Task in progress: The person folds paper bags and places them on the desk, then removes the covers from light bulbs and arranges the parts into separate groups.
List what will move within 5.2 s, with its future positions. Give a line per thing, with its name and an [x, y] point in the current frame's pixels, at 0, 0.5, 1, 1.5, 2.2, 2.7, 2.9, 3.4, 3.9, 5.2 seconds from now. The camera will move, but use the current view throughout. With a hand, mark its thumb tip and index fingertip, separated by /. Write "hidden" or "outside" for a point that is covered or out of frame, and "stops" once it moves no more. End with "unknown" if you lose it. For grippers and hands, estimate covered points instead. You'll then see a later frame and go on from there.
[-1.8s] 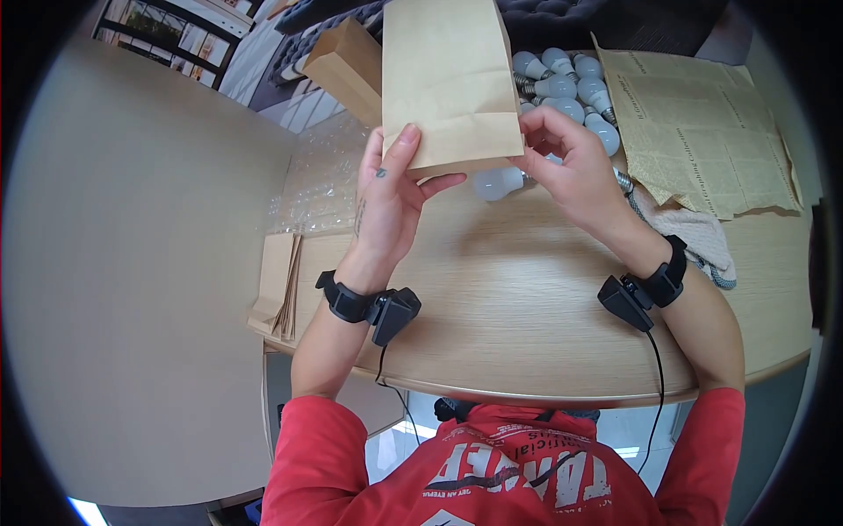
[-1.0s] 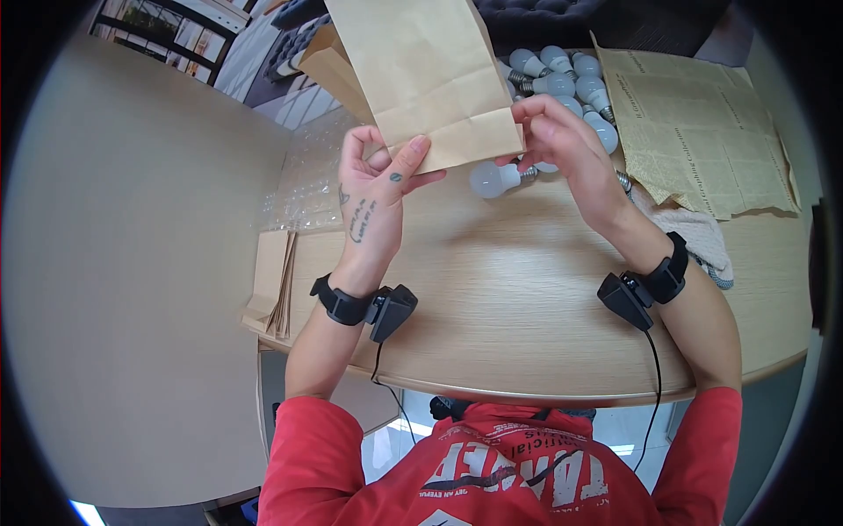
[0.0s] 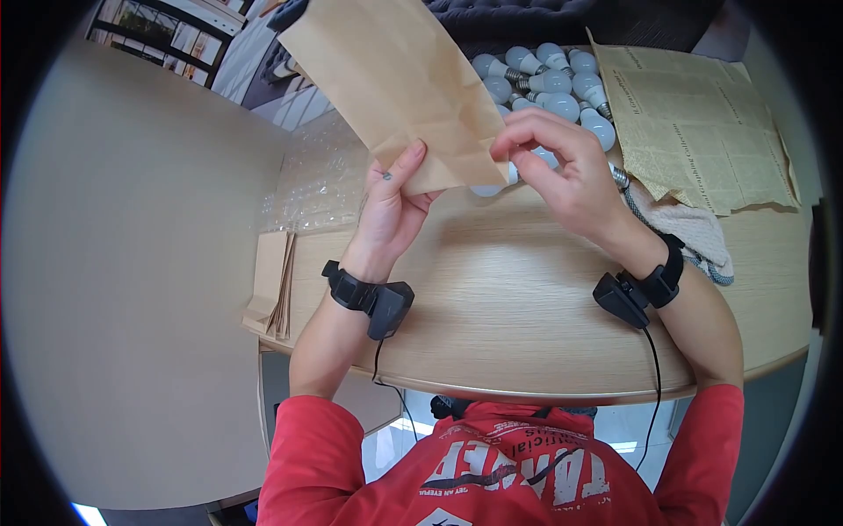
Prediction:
brown paper bag: [402, 92] [401, 92] [430, 103] [428, 131] [465, 87] [464, 88] [460, 91] [469, 97] [475, 97] [247, 278]
left hand: [414, 140]/[424, 122] [423, 154]/[421, 131] [451, 172]/[445, 144] [438, 161]/[441, 142] [458, 167]/[457, 150] [443, 159]/[458, 155] [451, 159]/[465, 153] [415, 140]/[458, 139] [440, 149]/[463, 138] [234, 310]/[221, 308]
right hand: [508, 160]/[498, 142] [488, 160]/[496, 134] [492, 142]/[507, 98] [493, 157]/[491, 131] [494, 142]/[490, 148] [494, 140]/[486, 155] [497, 143]/[486, 157] [489, 156]/[473, 148] [494, 144]/[476, 141] [481, 178]/[472, 164]

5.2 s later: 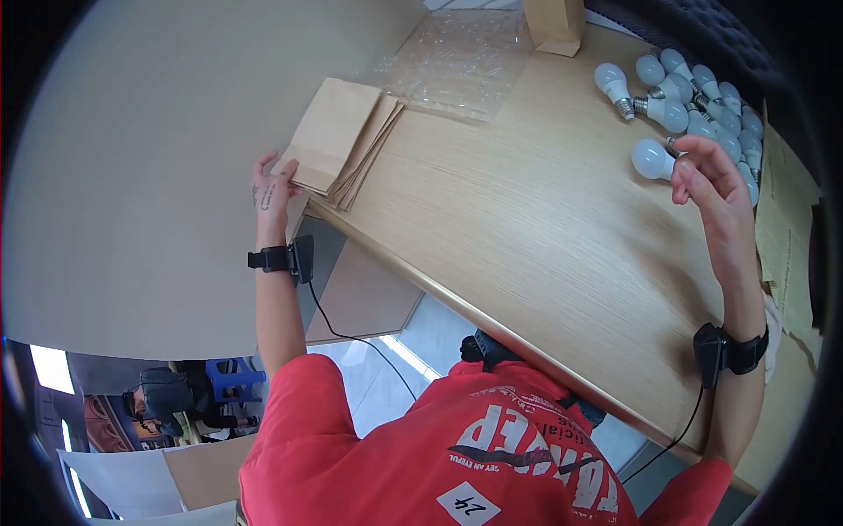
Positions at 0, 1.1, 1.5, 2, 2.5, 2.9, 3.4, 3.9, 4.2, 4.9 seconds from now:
brown paper bag: [329, 131] [364, 135] hidden hidden hidden [374, 140] stops
brown paper bag: [555, 20] [555, 20] [555, 20] outside outside [724, 119] [629, 109] [703, 128] [719, 132] [683, 110]
left hand: [295, 162]/[278, 156] [356, 164]/[348, 137] [508, 30]/[510, 19] [532, 1]/outside outside [668, 153]/[673, 126] [571, 138]/[571, 139] [658, 179]/[640, 122] [666, 162]/[636, 98] [577, 100]/[572, 95]
right hand: [684, 167]/[672, 147] [710, 152]/[691, 139] [721, 155]/[708, 139] [732, 154]/[715, 142] [729, 134]/[714, 121] [750, 130]/[739, 105] [751, 132]/[731, 109] [753, 132]/[714, 115] [747, 142]/[707, 116] [728, 145]/[692, 120]

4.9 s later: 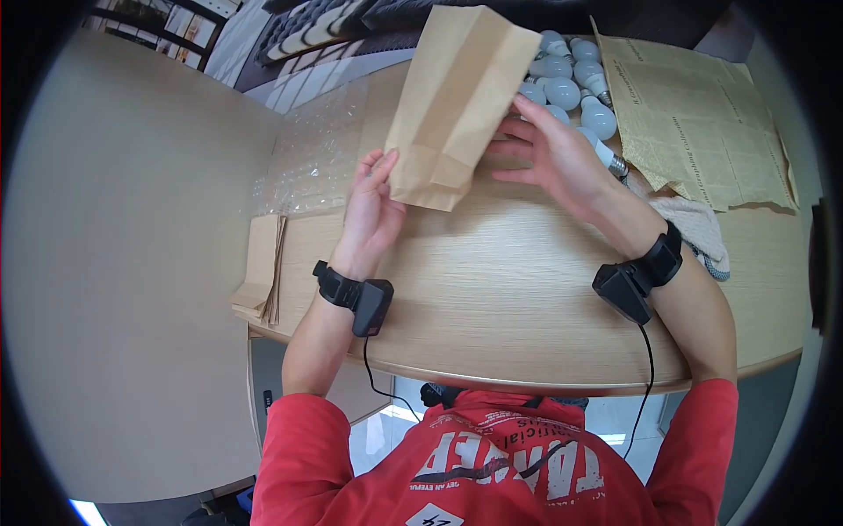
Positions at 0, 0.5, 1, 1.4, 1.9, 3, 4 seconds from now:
brown paper bag: [457, 108] [416, 105] [411, 92] [399, 91] [369, 69] [434, 56] [444, 71]
white light bulb: [599, 150] [599, 150] [547, 162] [539, 154] [537, 151] hidden [526, 156]
left hand: [388, 154]/[386, 151] [348, 129]/[326, 119] [333, 95]/[310, 81] [328, 70]/[305, 52] [298, 64]/[273, 44] [344, 88]/[286, 78] [407, 99]/[400, 83]
right hand: [519, 103]/[487, 104] [559, 127]/[565, 110] [556, 176]/[559, 145] [547, 168]/[555, 141] [536, 167]/[552, 141] [463, 156]/[473, 111] [541, 66]/[501, 67]

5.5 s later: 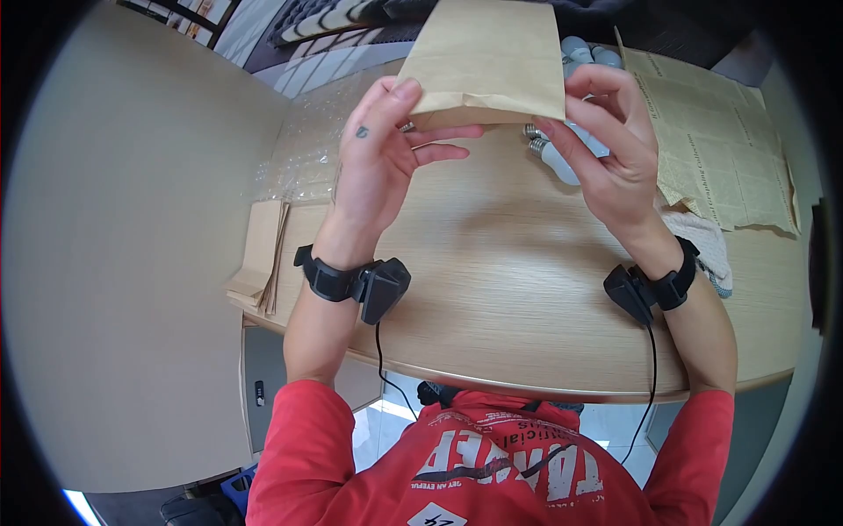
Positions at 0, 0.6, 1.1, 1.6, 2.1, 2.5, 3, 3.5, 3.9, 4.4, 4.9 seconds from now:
brown paper bag: [485, 63] [466, 62] [486, 73] [455, 67] [464, 72] [478, 70] [479, 74] [480, 65] [472, 87] [224, 205] [257, 248]
left hand: [397, 77]/[433, 78] [410, 108]/[419, 91] [443, 126]/[445, 95] [480, 139]/[400, 71] [467, 138]/[459, 111] [468, 142]/[468, 127] [479, 162]/[470, 133] [473, 158]/[472, 145] [431, 154]/[437, 142] [200, 245]/[195, 231] [229, 278]/[218, 265]
right hand: [544, 124]/[548, 104] [541, 121]/[538, 95] [531, 136]/[535, 110] [534, 115]/[529, 97] [521, 127]/[509, 119] [514, 134]/[504, 134] [504, 165]/[500, 154] [506, 165]/[500, 151] [503, 167]/[503, 159] [498, 183]/[488, 160] [500, 186]/[489, 161]

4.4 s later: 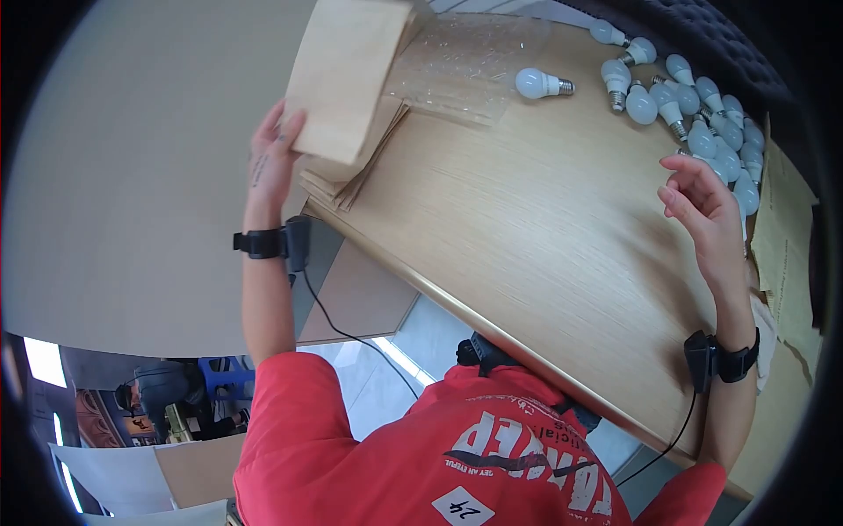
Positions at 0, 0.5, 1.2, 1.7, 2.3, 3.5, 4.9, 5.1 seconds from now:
brown paper bag: [345, 79] [352, 140] [358, 151] [352, 148] [354, 138] stops
white light bulb: hidden hidden hidden hidden hidden [782, 156] [747, 165] [746, 160]
left hand: [301, 110]/[297, 96] [308, 160]/[300, 144] [355, 198]/[336, 171] [344, 187]/[332, 164] [368, 183]/[339, 159] [403, 113]/[391, 79] [734, 163]/[749, 156] [762, 192]/[772, 181]
right hand: [664, 193]/[660, 167] [662, 196]/[659, 167] [659, 191]/[654, 168] [659, 192]/[654, 170] [660, 192]/[656, 169] [718, 201]/[714, 180] [765, 261]/[774, 234] [789, 289]/[797, 278]

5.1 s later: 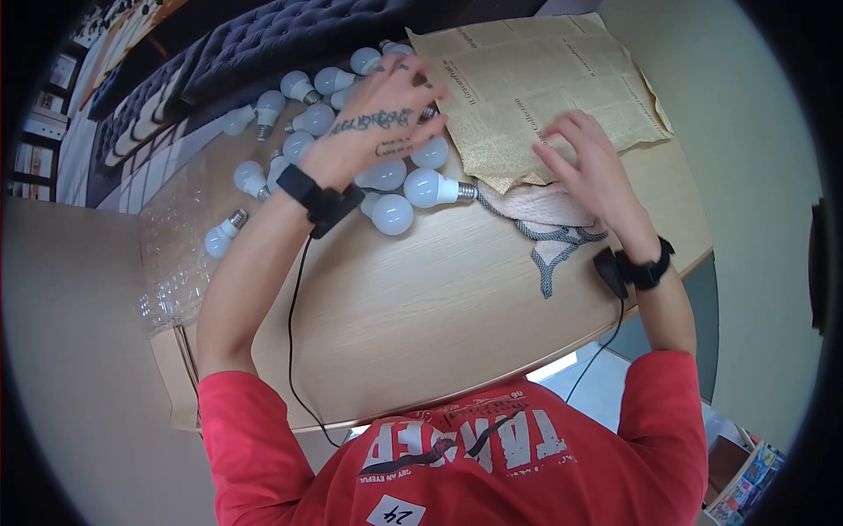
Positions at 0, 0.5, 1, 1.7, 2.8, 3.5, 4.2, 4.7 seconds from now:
pale cloth with gray trim: [547, 217] [521, 271] stops
white light bulb: [408, 103] [397, 97] [397, 97] [392, 97] [607, 23] [598, 22] [560, 21] [560, 21]
white light bulb: [433, 188] [439, 208] [437, 190] stops
left hand: [436, 121]/[442, 95] [468, 183]/[464, 154] [387, 213]/[382, 165] [322, 201]/[333, 192] [325, 204]/[335, 201] stops
right hand: [540, 154]/[545, 131] [528, 240]/[527, 223] [445, 100]/[430, 86] [405, 113]/[426, 102] [603, 33]/[608, 41] [597, 33]/[609, 34] [428, 121]/[440, 101] [404, 141]/[420, 120]

